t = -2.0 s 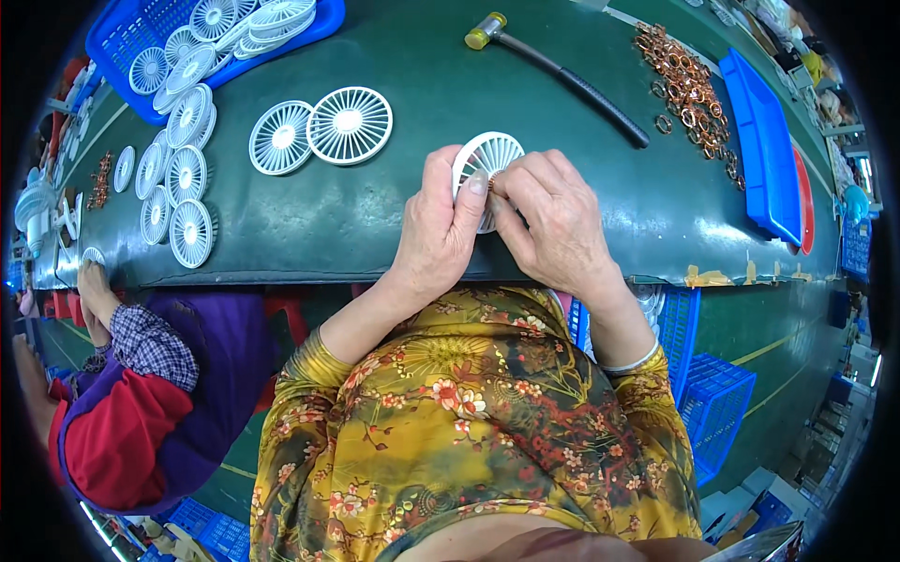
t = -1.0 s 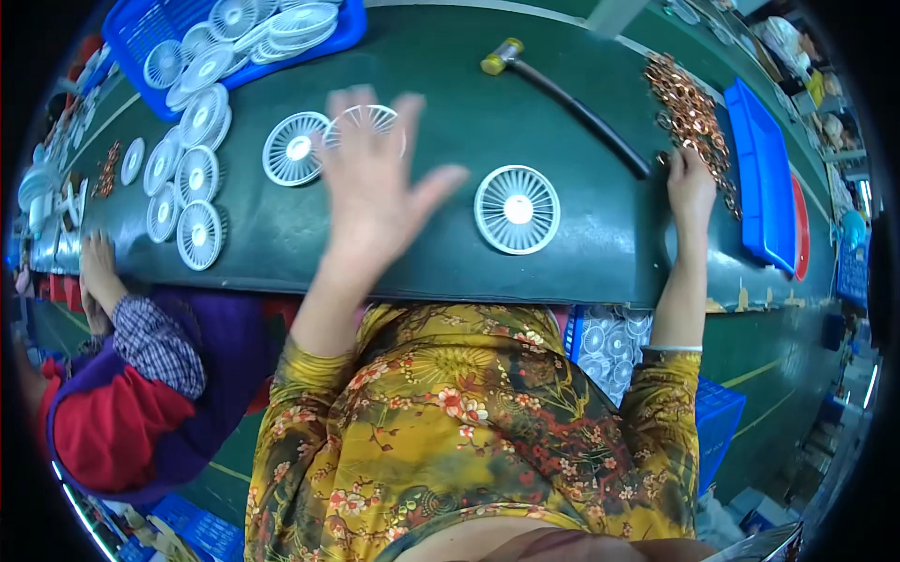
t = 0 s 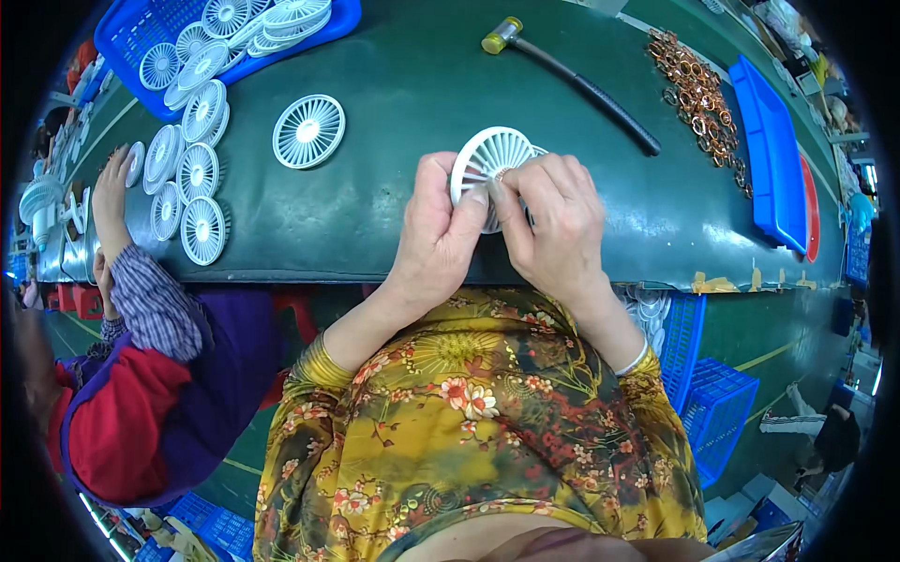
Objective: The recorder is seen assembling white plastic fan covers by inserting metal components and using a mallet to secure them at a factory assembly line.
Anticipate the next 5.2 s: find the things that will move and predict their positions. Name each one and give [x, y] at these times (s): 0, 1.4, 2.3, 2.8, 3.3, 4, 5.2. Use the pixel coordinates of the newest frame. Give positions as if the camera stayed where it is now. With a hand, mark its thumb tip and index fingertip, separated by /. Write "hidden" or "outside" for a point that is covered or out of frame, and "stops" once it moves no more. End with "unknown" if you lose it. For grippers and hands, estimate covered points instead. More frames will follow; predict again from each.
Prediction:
yellow-headed mallet: [574, 79] [574, 79] [574, 79] [574, 79] [574, 79] [574, 79] [536, 68]
white fan cover: [494, 176] [504, 223] [457, 180] stops
white fan cover: [308, 131] [308, 131] [308, 131] [302, 126] [453, 180] [433, 154] [320, 156]
copper ring: [499, 177] [510, 214] hidden hidden hidden hidden hidden
copper ring: hidden hidden hidden [653, 101] [471, 179] [450, 155] hidden
left hand: [475, 184]/[470, 169] [485, 221]/[489, 184] [437, 169]/[409, 120] [305, 136]/[298, 129] [409, 166]/[430, 142] [420, 185]/[405, 160] [323, 168]/[311, 144]
right hand: [495, 194]/[511, 191] [499, 252]/[517, 215] [672, 111]/[675, 124] [650, 117]/[654, 112] [468, 201]/[484, 194] [442, 171]/[457, 160] [573, 106]/[587, 89]

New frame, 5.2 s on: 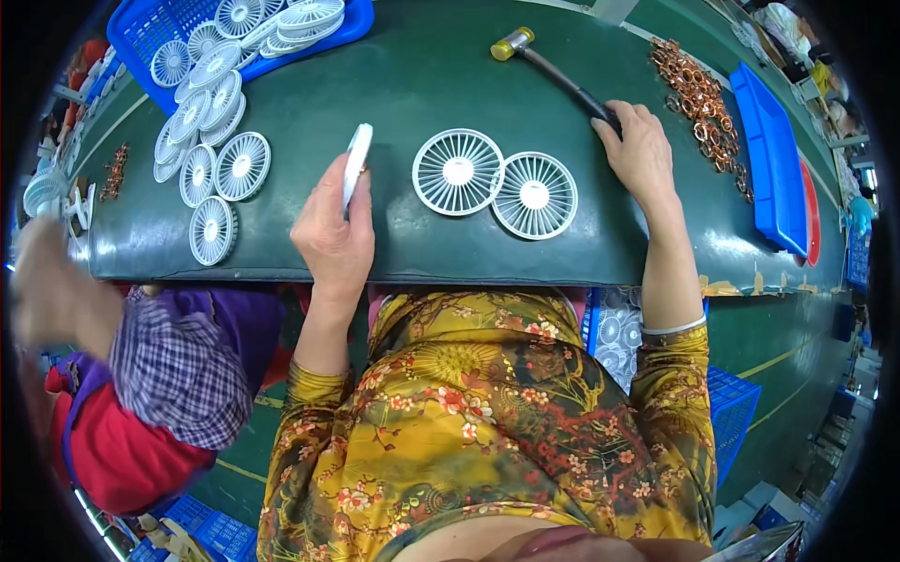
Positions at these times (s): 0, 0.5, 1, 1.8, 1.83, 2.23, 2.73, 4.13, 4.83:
yellow-headed mallet: [565, 81] [571, 125] [692, 201] [624, 229] [619, 226] [562, 203] [576, 136] [588, 107] [510, 180]
white fan cover: [458, 171] [458, 171] [467, 180] [500, 193] [503, 193] [496, 186] [520, 153] hidden hidden
white fan cover: [356, 166] [374, 177] [370, 178] [370, 178] [370, 178] [370, 178] [420, 169] hidden hidden
white fan cover: [243, 166] [243, 166] [243, 166] [243, 166] [243, 166] [243, 166] [243, 166] [312, 151] [489, 21]
left hand: [363, 179]/[352, 154] [411, 206]/[385, 168] [562, 227]/[583, 136] [502, 220]/[501, 111] [500, 221]/[496, 113] [488, 219]/[463, 93] [440, 206]/[388, 80] [370, 181]/[338, 151] [313, 222]/[222, 212]
right hand: [601, 121]/[613, 105] [620, 191]/[612, 186] [707, 273]/[708, 234] [657, 286]/[657, 253] [655, 286]/[654, 253] [617, 259]/[612, 220] [613, 235]/[597, 182] [627, 144]/[616, 127] [566, 227]/[547, 195]

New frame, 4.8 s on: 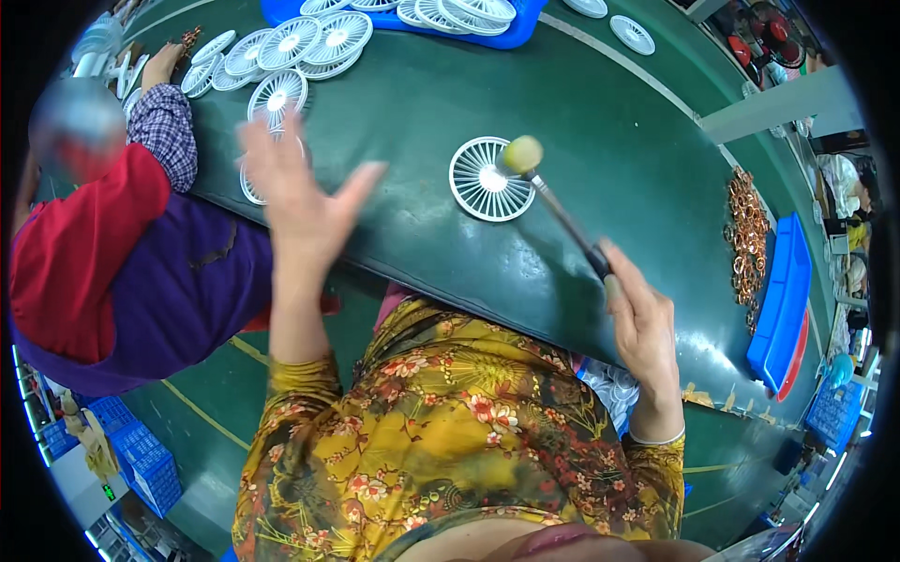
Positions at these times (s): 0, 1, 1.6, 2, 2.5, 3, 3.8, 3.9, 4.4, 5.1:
yellow-headed mallet: [565, 222] [465, 237] [509, 165] [610, 168] [541, 208] [483, 151] [552, 119] [565, 88] [577, 183] [646, 88]
white fan cover: [277, 100] [277, 100] [445, 123] [508, 104] [548, 109] [548, 109] [548, 109] [548, 109] [548, 109] hidden
white fan cover: hidden hidden hidden hidden [424, 57] [444, 111] [483, 50] [483, 50] [483, 50] hidden
white fan cover: hidden hidden hidden hidden hidden hidden [410, 80] [407, 79] [430, 56] hidden
left hand: [370, 168]/[296, 106] [332, 57]/[262, 15] [457, 152]/[419, 39] [507, 126]/[483, 11] [412, 82]/[409, 63] [442, 131]/[434, 32] [418, 115]/[406, 89] [418, 115]/[407, 64] [436, 104]/[443, 23] [597, 17]/outside
right hand: [601, 284]/[596, 247] [545, 268]/[530, 231] [572, 206]/[565, 170] [645, 223]/[640, 193] [592, 250]/[587, 226] [549, 174]/[544, 144] [592, 152]/[587, 137] [603, 136]/[592, 113] [621, 238]/[629, 201] [666, 118]/[671, 108]

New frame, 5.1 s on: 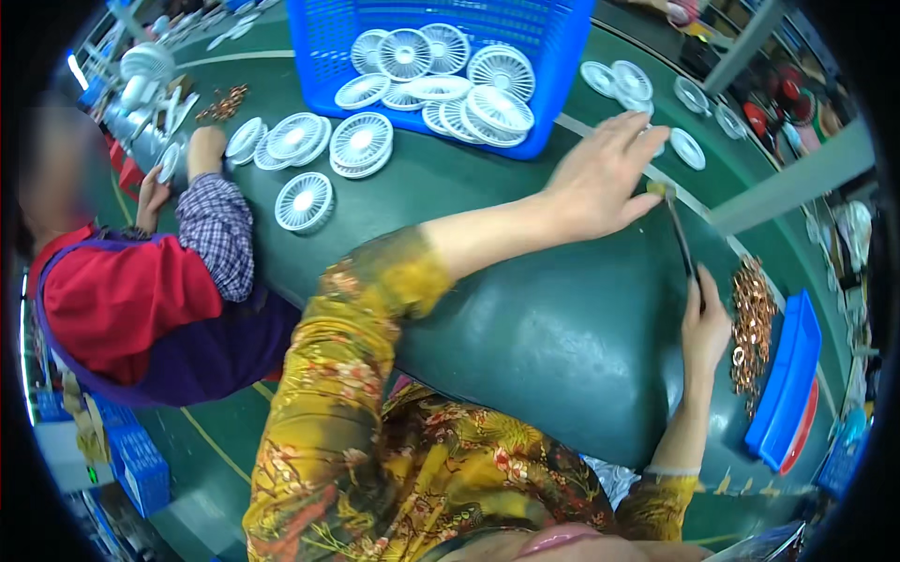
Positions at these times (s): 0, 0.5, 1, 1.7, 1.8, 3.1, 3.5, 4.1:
yellow-headed mallet: [681, 242] [620, 331] [646, 325] [570, 332] [579, 338] [613, 323] stops
white fan cover: [361, 139] [420, 183] [540, 294] [540, 295] [606, 225] stops
white fan cover: hidden [406, 154] [462, 224] [462, 224] [462, 224] [483, 278] [495, 290] [500, 297]
left hand: [647, 194]/[656, 129] [432, 210]/[424, 181] [551, 337]/[562, 308] [546, 329]/[530, 230] [514, 295]/[489, 205] [476, 291]/[479, 270] [487, 306]/[487, 286] [495, 308]/[493, 291]
right hand: [695, 285]/[702, 268] [633, 380]/[643, 364] [659, 390]/[656, 366] [612, 384]/[611, 361] [609, 388]/[609, 368] [680, 321]/[692, 312] [697, 320]/[693, 327] [686, 320]/[694, 317]

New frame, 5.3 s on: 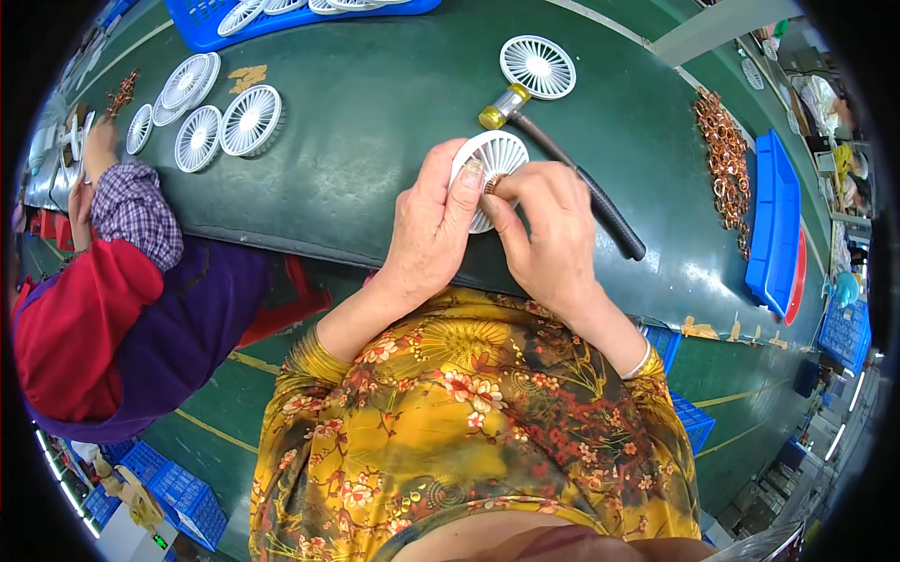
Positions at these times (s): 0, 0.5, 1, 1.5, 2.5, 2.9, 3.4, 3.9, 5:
yellow-headed mallet: [565, 160] [565, 160] [559, 158] [594, 180] [514, 229] [539, 184] [530, 230] [438, 233] [432, 190]
white fan cover: [489, 178] [505, 244] [474, 169] [461, 180] [544, 127] stops
white fan cover: [250, 119] [250, 119] [250, 119] [250, 119] [244, 126] [306, 150] [374, 242] [437, 82] [437, 82]
white fan cover: hidden hidden hidden hidden [272, 95] [272, 95] [272, 95] [272, 95] [384, 171]
left hand: [474, 167]/[476, 148] [520, 255]/[520, 204] [467, 211]/[483, 164] [474, 210]/[433, 121] [293, 138]/[233, 111] [326, 169]/[318, 159] [401, 260]/[357, 199] [327, 190]/[268, 148] [391, 202]/[332, 122]
right hand: [492, 204]/[506, 192] [516, 274]/[513, 226] [580, 209]/[597, 172] [605, 249]/[593, 203] [558, 273]/[543, 237] [563, 232]/[560, 206] [529, 292]/[523, 255] [480, 281]/[471, 246] [485, 221]/[474, 187]

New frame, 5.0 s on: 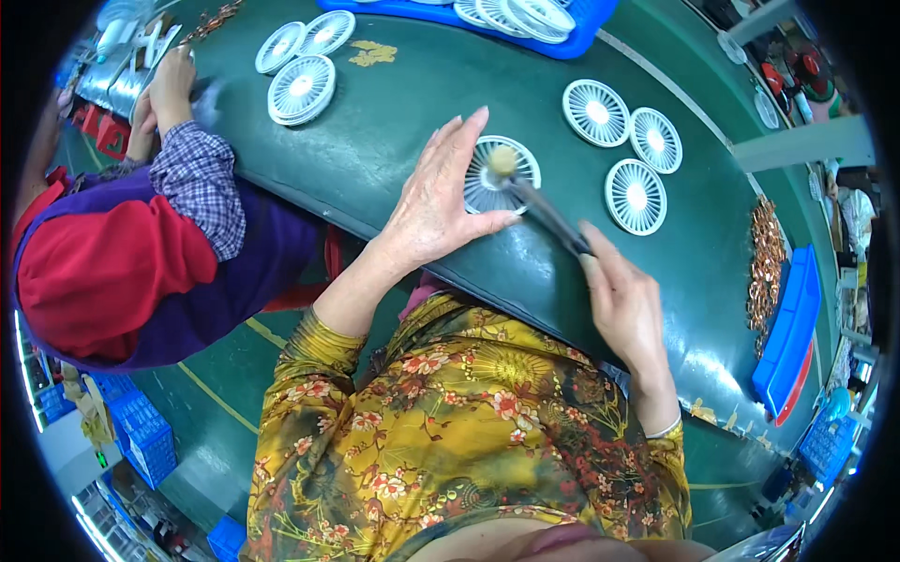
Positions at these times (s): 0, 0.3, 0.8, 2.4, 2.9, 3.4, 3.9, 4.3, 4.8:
yellow-headed mallet: [548, 215] [505, 245] [606, 188] [548, 124] [578, 149] [688, 133] [687, 113] [674, 153] [656, 181]
white fan cover: [636, 197] [636, 197] [636, 197] [636, 197] [636, 197] [650, 99] hidden hidden hidden
white fan cover: [499, 178] [585, 38] [585, 38] [585, 38] [585, 38] outside hidden hidden hidden
white fan cover: [301, 87] [308, 81] [474, 168] [542, 67] [542, 67] [645, 43] hidden hidden hidden
white fan cover: hidden hidden [330, 99] [401, 73] [448, 73] hidden hidden hidden hidden
white fan cover: hidden hidden hidden hidden hidden outside outside [385, 39] [462, 101]
white fan cover: hidden hidden [332, 14] [332, 14] [332, 14] [332, 14] [332, 14] [373, 9] [493, 50]
white fan cover: hidden hidden [289, 24] [289, 24] [289, 24] [289, 24] [289, 24] [326, 19] [412, 43]
left hand: [508, 213]/[477, 108] [348, 86]/[269, 62] [473, 209]/[444, 109] [426, 109]/[374, 32] [461, 128]/[443, 33] [642, 76]/[652, 31] outside [401, 27]/[372, 8] [481, 155]/[473, 96]
right hand: [594, 263]/[593, 226] [558, 290]/[551, 253] [634, 253]/[634, 219] [582, 175]/[578, 150] [607, 197]/[614, 167] [708, 176]/[715, 159] [704, 148]/[709, 136] [690, 195]/[695, 184] [671, 227]/[683, 211]

